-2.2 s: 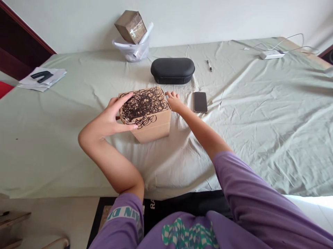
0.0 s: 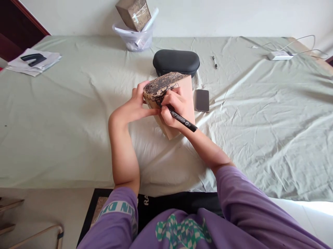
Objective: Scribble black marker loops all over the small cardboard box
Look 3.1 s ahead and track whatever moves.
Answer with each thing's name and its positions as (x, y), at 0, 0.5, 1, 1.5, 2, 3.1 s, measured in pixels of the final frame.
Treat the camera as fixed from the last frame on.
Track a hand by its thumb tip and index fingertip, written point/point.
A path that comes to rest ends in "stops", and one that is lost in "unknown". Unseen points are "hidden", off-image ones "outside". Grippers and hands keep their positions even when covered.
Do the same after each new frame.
scribbled cardboard box: (169, 102) (166, 101) (147, 100) (161, 102) stops
black marker pen: (181, 120) (181, 112) (178, 99) (207, 74) (210, 95) (203, 77)
black marker cap: hidden hidden hidden (192, 64) (153, 82) (187, 67)
left hand: (159, 113)/(150, 82) (155, 113)/(146, 83) (136, 118)/(125, 79) (151, 119)/(141, 73) (143, 81)/(144, 78) (158, 109)/(141, 67)
right hand: (162, 107)/(164, 110) (162, 104)/(163, 107) (173, 101)/(172, 93) (191, 74)/(198, 58) (200, 81)/(179, 73) (191, 70)/(193, 71)

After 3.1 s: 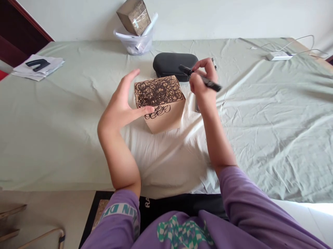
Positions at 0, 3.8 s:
scribbled cardboard box: (160, 103) (142, 94)
black marker pen: (202, 80) (177, 99)
black marker cap: (186, 70) (177, 93)
black smartphone: (197, 107) (194, 100)
left hand: (158, 111)/(141, 71) (127, 102)/(113, 67)
right hand: (190, 73)/(192, 74) (194, 99)/(197, 99)

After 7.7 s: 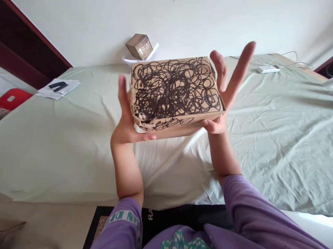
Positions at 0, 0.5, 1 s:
left hand: (145, 144)/(125, 79) (137, 137)/(135, 80) (154, 132)/(135, 74)

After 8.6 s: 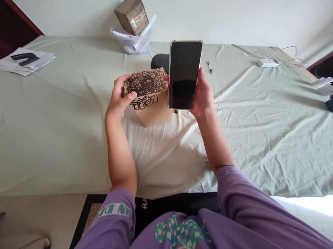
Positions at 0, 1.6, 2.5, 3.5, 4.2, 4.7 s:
scribbled cardboard box: hidden (154, 96) (156, 96) (150, 64) (166, 67) (158, 98)
black smartphone: (184, 75) (184, 77) (193, 104) hidden (196, 112) (196, 112)
right hand: (207, 56)/(170, 74) (199, 63)/(173, 74) (199, 97)/(200, 100) (178, 95)/(172, 80) unknown

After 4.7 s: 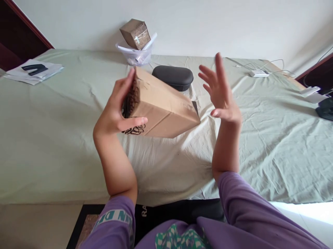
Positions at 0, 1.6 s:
scribbled cardboard box: (159, 105) (176, 92)
left hand: (149, 129)/(140, 73) (153, 130)/(140, 80)
right hand: (209, 119)/(203, 59) (183, 123)/(196, 64)

